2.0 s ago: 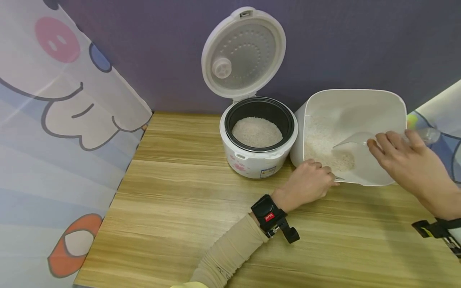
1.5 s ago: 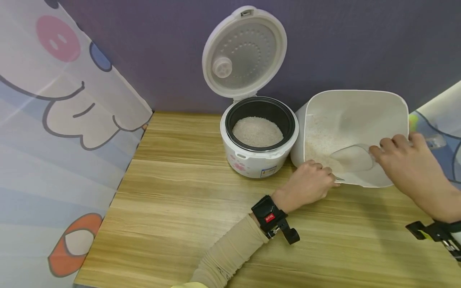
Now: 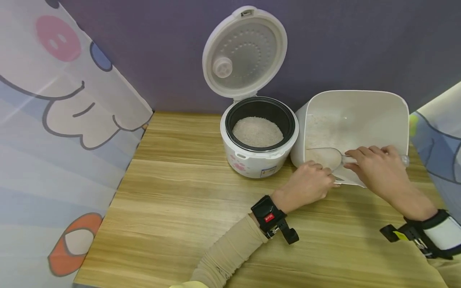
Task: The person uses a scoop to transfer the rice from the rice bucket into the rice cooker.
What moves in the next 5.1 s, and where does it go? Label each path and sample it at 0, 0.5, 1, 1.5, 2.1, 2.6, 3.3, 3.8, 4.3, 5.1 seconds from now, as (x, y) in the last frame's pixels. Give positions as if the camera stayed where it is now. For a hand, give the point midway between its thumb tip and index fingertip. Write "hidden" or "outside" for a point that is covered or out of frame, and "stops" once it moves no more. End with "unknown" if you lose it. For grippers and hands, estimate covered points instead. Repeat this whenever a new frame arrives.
clear plastic scoop: (336, 158) (338, 155) (347, 150) (356, 146) (368, 137) (358, 126) (324, 105) (322, 100) stops
right hand: (352, 159) (356, 158) (368, 154) (376, 148) (398, 137) (386, 125) (349, 102) (344, 92) (340, 87) (343, 89)

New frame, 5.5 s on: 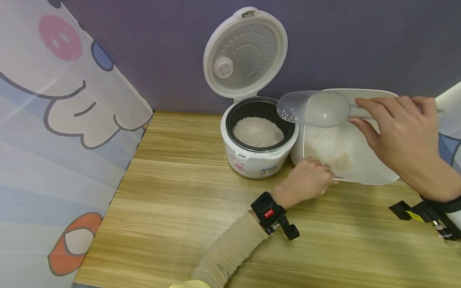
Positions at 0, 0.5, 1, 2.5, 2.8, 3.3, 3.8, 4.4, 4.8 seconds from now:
clear plastic scoop: (337, 109) (382, 128) (383, 149) (354, 162) (346, 162) (336, 161) (336, 157) (348, 150) (354, 147)
right hand: (363, 104) (414, 129) (409, 141) (373, 162) (362, 163) (350, 164) (354, 160) (367, 155) (376, 152)

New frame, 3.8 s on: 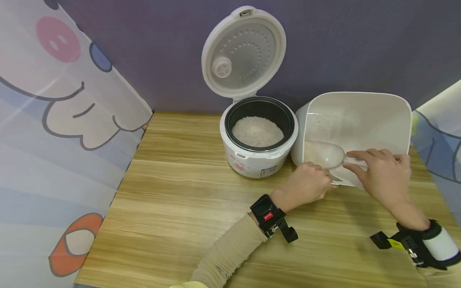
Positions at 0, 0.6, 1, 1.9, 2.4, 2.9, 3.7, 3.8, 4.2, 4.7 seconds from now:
clear plastic scoop: (336, 156) (348, 149) (354, 146) (358, 124) (331, 105) (325, 100) (316, 99) (315, 99) (330, 110) (375, 121)
right hand: (354, 159) (367, 154) (376, 151) (386, 123) (357, 98) (348, 91) (333, 94) (333, 95) (354, 105) (404, 125)

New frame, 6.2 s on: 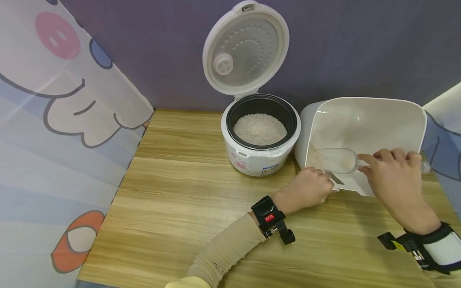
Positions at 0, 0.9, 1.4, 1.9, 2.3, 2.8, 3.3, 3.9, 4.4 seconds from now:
clear plastic scoop: (349, 161) (339, 154) (347, 145) (361, 143) (373, 140) (366, 125) (328, 103) (320, 97) (312, 96)
white plastic rice bucket: (362, 145) (362, 143) (360, 141) (360, 139) (358, 138) (357, 136) (357, 136) (355, 134) (354, 131)
left hand: (331, 189) (336, 189) (338, 190) (335, 190) (337, 189) (337, 188) (339, 187) (340, 185) (340, 181)
right hand: (367, 161) (355, 158) (366, 152) (382, 149) (404, 142) (394, 123) (350, 98) (339, 89) (329, 90)

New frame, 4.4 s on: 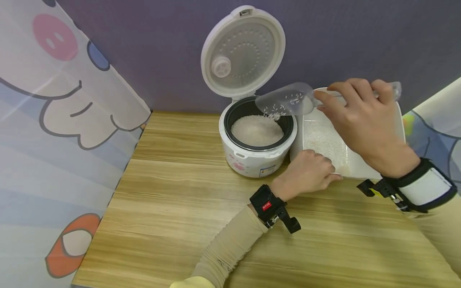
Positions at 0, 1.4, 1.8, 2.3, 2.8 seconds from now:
clear plastic scoop: (308, 98) (306, 112) (315, 112) (320, 113) hidden
left hand: (335, 181) (341, 155) (342, 149) (344, 147) unknown
right hand: (324, 92) (330, 110) (339, 110) (343, 114) unknown

